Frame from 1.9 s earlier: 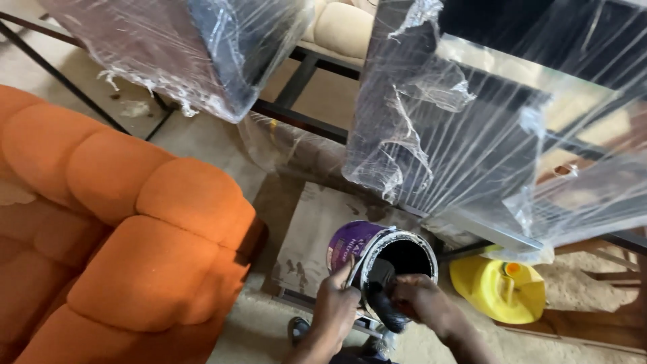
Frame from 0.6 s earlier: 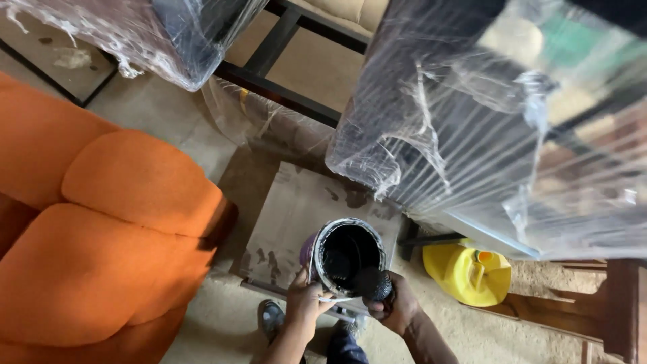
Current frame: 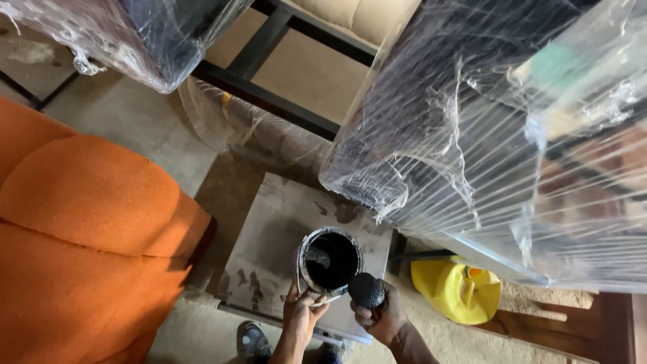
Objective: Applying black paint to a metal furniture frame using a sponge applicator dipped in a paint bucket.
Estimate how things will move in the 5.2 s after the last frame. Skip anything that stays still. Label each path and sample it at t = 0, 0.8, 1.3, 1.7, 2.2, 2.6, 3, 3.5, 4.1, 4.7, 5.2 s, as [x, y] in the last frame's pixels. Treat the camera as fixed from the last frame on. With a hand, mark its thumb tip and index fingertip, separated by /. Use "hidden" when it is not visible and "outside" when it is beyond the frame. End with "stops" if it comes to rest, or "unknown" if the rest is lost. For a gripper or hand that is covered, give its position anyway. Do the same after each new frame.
black paint-soaked sponge: [366, 290] outside hidden hidden hidden hidden hidden hidden hidden hidden hidden
left hand: [313, 302]/[297, 273] [431, 235]/[441, 230] unknown

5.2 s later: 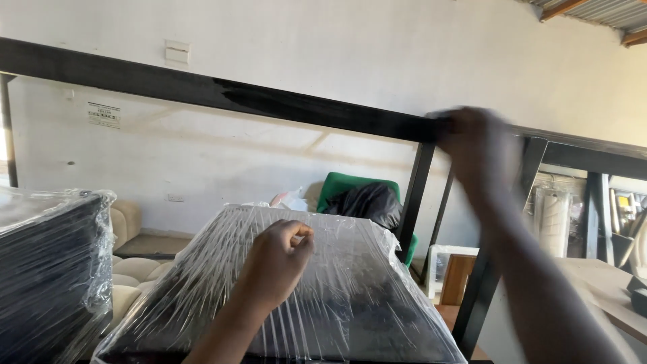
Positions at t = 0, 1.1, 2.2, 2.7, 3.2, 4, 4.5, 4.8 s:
black paint-soaked sponge: [441, 129] [402, 114] [399, 103] [361, 107] [316, 112] [234, 87] [199, 98] [177, 104]
left hand: [310, 237]/[312, 230] [306, 244]/[309, 222] [228, 233]/[238, 222] [46, 297]/[80, 270] [171, 283]/[195, 267] [177, 238]/[199, 222] outside [41, 340]/[80, 309]
right hand: [435, 130]/[431, 116] [413, 112]/[403, 111] [393, 93]/[393, 102] outside [317, 123]/[319, 111] [241, 84]/[240, 78] outside [183, 106]/[182, 100]

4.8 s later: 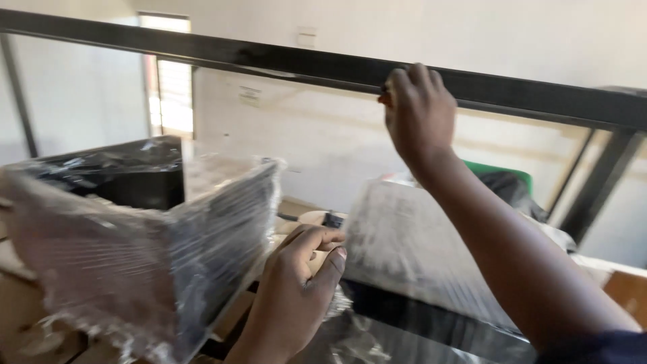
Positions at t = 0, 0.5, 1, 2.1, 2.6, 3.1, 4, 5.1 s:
black paint-soaked sponge: [387, 93] outside [588, 126] [249, 72] [379, 266] outside outside outside
left hand: [338, 252]/[345, 239] [545, 268]/[537, 253] [489, 251]/[489, 239] [162, 247]/[179, 237] [261, 294]/[273, 285] outside outside outside
right hand: [389, 95]/[395, 90] outside [581, 136]/[592, 137] [247, 77]/[247, 79] [381, 265]/[382, 257] outside outside outside

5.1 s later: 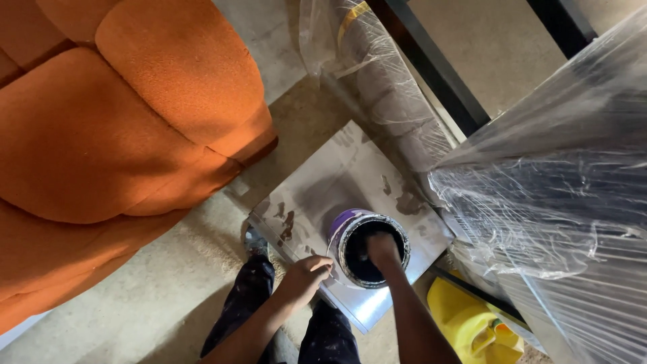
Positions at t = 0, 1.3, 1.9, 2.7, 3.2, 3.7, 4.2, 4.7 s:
black paint-soaked sponge: [362, 250] [355, 257] [355, 258] [355, 264] [353, 258] [350, 262] [354, 263] [358, 274]
left hand: [328, 267]/[333, 261] [329, 262]/[335, 259] [330, 268]/[337, 263] [328, 257]/[336, 253] [319, 245]/[330, 248] [329, 254]/[341, 257] [335, 263]/[344, 266] [330, 256]/[339, 257]
right hand: [374, 244]/[375, 248] [360, 252]/[364, 258] [360, 255]/[359, 259] [369, 255]/[367, 253] [371, 254]/[365, 257] [361, 264]/[355, 272] [366, 261]/[365, 269] [371, 264]/[370, 271]

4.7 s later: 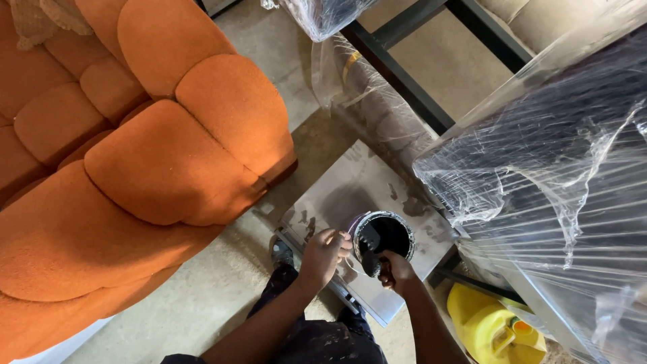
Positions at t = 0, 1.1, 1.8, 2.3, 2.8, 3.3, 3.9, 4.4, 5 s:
black paint-soaked sponge: [371, 264] [374, 256] [379, 242] [378, 243] [377, 245] [376, 255] [378, 240] [377, 247] [370, 257]
left hand: [344, 233]/[351, 237] [345, 248]/[350, 246] [351, 254]/[352, 247] [341, 261]/[342, 255] [347, 259]/[346, 255] [351, 256]/[355, 254] [340, 255]/[343, 254] [338, 258]/[342, 255] [345, 260]/[348, 258]
right hand: [382, 255]/[381, 261] [374, 247]/[377, 246] [381, 241]/[380, 241] [376, 247]/[381, 239] [383, 233]/[387, 235] [378, 236]/[379, 250] [381, 244]/[379, 238] [382, 234]/[381, 243] [370, 245]/[372, 255]

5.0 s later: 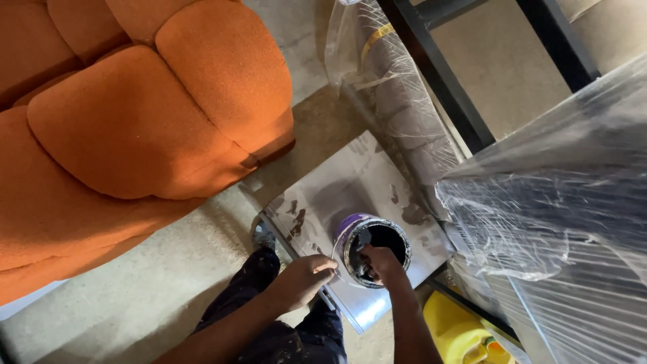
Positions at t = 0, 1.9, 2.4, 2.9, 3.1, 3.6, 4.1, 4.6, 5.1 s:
black paint-soaked sponge: [359, 262] hidden [584, 185] hidden hidden hidden hidden hidden hidden
left hand: [334, 271]/[336, 266] [348, 255]/[357, 252] unknown

